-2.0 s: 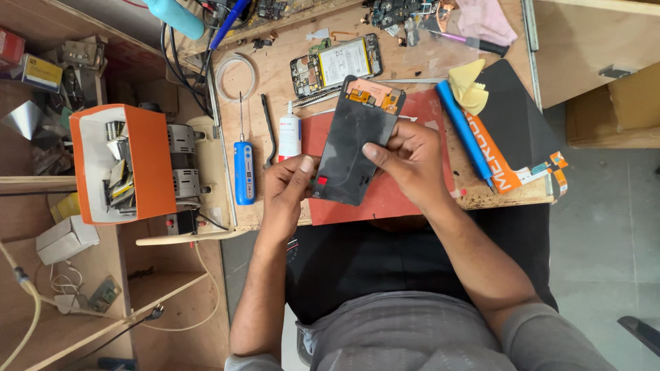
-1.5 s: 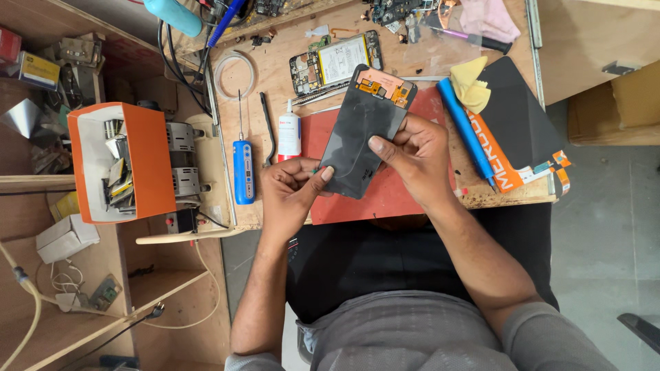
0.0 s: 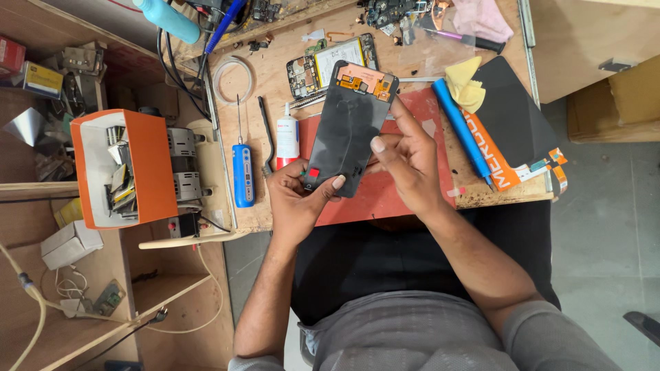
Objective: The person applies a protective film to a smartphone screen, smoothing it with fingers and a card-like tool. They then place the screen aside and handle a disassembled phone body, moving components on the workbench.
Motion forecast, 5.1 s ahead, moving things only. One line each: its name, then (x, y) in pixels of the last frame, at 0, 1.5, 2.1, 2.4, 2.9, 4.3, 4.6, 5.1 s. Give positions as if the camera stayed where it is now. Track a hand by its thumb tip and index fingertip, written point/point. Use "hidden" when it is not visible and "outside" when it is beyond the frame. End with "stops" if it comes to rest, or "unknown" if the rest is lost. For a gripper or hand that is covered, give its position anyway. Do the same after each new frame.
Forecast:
left hand: (340, 178)/(332, 175) (340, 181)/(300, 139) (348, 185)/(315, 139) (347, 184)/(319, 144) (352, 202)/(324, 140) (335, 178)/(330, 182) (336, 181)/(331, 187) (343, 184)/(339, 185)
right hand: (376, 141)/(386, 89) (363, 151)/(358, 131) (359, 152)/(357, 135) (360, 151)/(358, 135) (369, 146)/(365, 130) (367, 147)/(366, 136) (364, 151)/(363, 138) (363, 154)/(358, 138)

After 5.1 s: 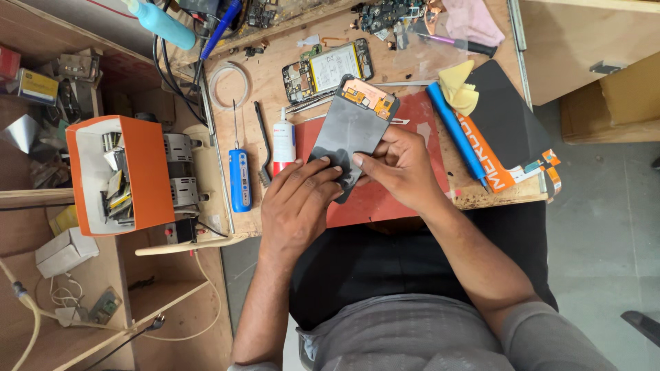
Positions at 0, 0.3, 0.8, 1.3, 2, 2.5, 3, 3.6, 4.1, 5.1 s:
black phone display panel with orange flex circuit: (351, 138) (350, 138) (360, 127) (375, 107) (358, 135) (358, 138) (334, 172) (359, 132) (342, 146) (350, 127)
left hand: (338, 188)/(333, 189) (356, 204)/(342, 183) (361, 207)/(364, 158) (347, 191)/(363, 174) (349, 202)/(342, 189) (355, 207)/(352, 196) (357, 205)/(349, 199) (321, 182)/(292, 151) (338, 177)/(324, 180) (334, 182)/(327, 179)
right hand: (357, 156)/(352, 141) (358, 156)/(352, 139) (368, 143)/(364, 130) (388, 124)/(383, 110) (366, 152)/(361, 134) (368, 152)/(361, 135) (348, 188)/(340, 176) (367, 148)/(363, 129) (350, 164)/(346, 150) (344, 169)/(358, 120)

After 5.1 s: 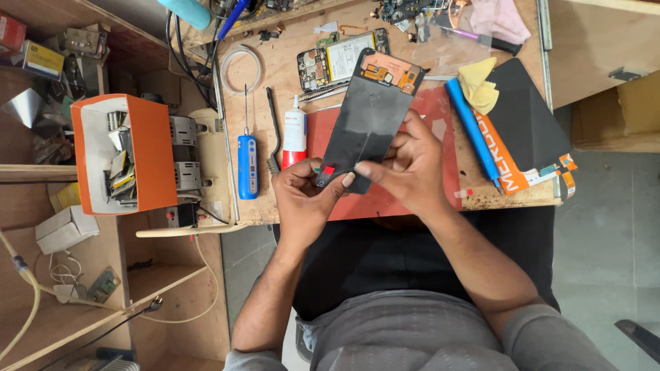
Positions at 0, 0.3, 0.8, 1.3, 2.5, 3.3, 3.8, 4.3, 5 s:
black phone display panel with orange flex circuit: (370, 122) (372, 123) (364, 118) (360, 118) (367, 134) (356, 140) (354, 141) (353, 143) (352, 189)
left hand: (349, 177)/(343, 173) (351, 179)/(344, 175) (346, 175)/(341, 171) (340, 170)/(335, 169) (334, 177)/(327, 173) (318, 179)/(309, 171) (313, 179)/(304, 172) (311, 179)/(302, 172) (299, 195)/(294, 215)
right hand: (361, 164)/(378, 115) (368, 164)/(378, 112) (355, 176)/(373, 105) (372, 164)/(362, 126) (396, 133)/(391, 128) (390, 146)/(392, 138) (389, 149)/(390, 138) (387, 151)/(390, 140) (401, 175)/(408, 169)

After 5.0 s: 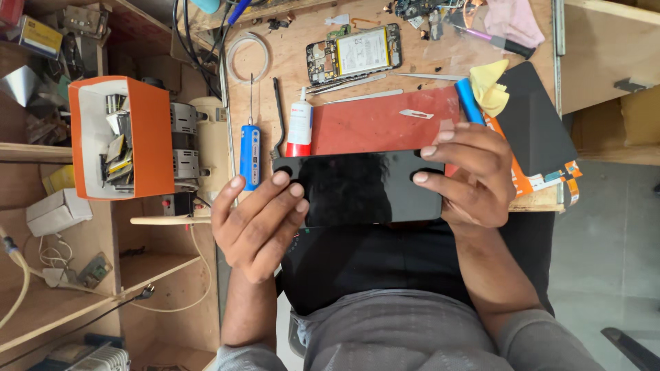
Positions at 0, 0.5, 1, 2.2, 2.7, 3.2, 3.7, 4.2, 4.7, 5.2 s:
black phone display panel with orange flex circuit: (359, 189) (320, 145) (315, 138) (141, 160) (190, 159) (251, 137) (270, 142) (388, 153) (389, 149) (389, 145)
left hand: (305, 192)/(299, 213) (279, 189)/(205, 104) (290, 141)/(279, 127) (106, 174)/(116, 143) (156, 147)/(172, 120) (233, 140)/(245, 113) (255, 138)/(263, 112) (383, 155)/(371, 122) (378, 189)/(376, 114) (382, 193)/(375, 114)
right hand: (410, 177)/(416, 171) (356, 163)/(361, 150) (349, 169)/(346, 150) (564, 49)/(572, 37) (499, 117)/(500, 96) (478, 197)/(470, 183) (484, 202)/(486, 195) (436, 182)/(427, 177) (396, 188)/(389, 181) (391, 186)/(385, 180)

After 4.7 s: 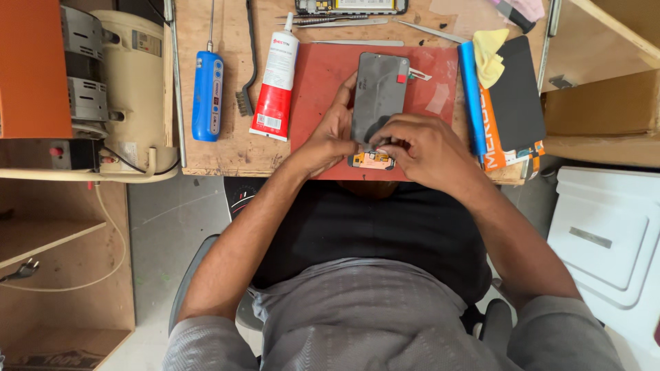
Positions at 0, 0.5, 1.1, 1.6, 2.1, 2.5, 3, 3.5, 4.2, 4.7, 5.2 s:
black phone display panel with orange flex circuit: (378, 107) (379, 103) (380, 102) (381, 100) (365, 95) (322, 59) (321, 61) (317, 66) (329, 73) (406, 72) (387, 102)
small red sticker tab: hidden hidden hidden hidden hidden (340, 101) (340, 104) hidden hidden (370, 105) (372, 138)
left hand: (361, 150)/(365, 66) (363, 156)/(365, 65) (363, 158)/(363, 66) (364, 156)/(362, 66) (365, 150)/(343, 53) (343, 119)/(281, 37) (345, 116)/(294, 40) (345, 106)/(314, 51) (344, 105)/(331, 69) (304, 94)/(300, 67) (357, 106)/(362, 81)
right hand: (383, 151)/(376, 143) (378, 148)/(372, 141) (375, 149)/(372, 141) (374, 152)/(371, 143) (368, 130)/(414, 56) (340, 116)/(360, 47) (342, 115)/(350, 69) (342, 120)/(346, 76) (347, 112)/(351, 81) (410, 80)/(413, 69) (393, 94)/(390, 98)

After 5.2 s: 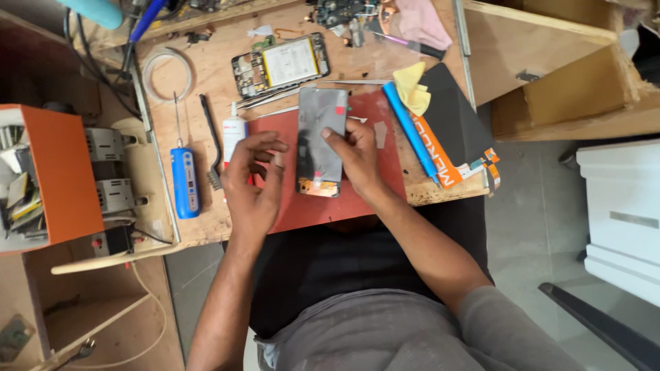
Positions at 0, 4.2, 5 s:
black phone display panel with orange flex circuit: (322, 141) (324, 137) (457, 96)
small red sticker tab: (318, 174) (324, 171) (408, 129)
right hand: (324, 133)/(323, 137) (329, 129)/(326, 124) (467, 101)/(555, 67)

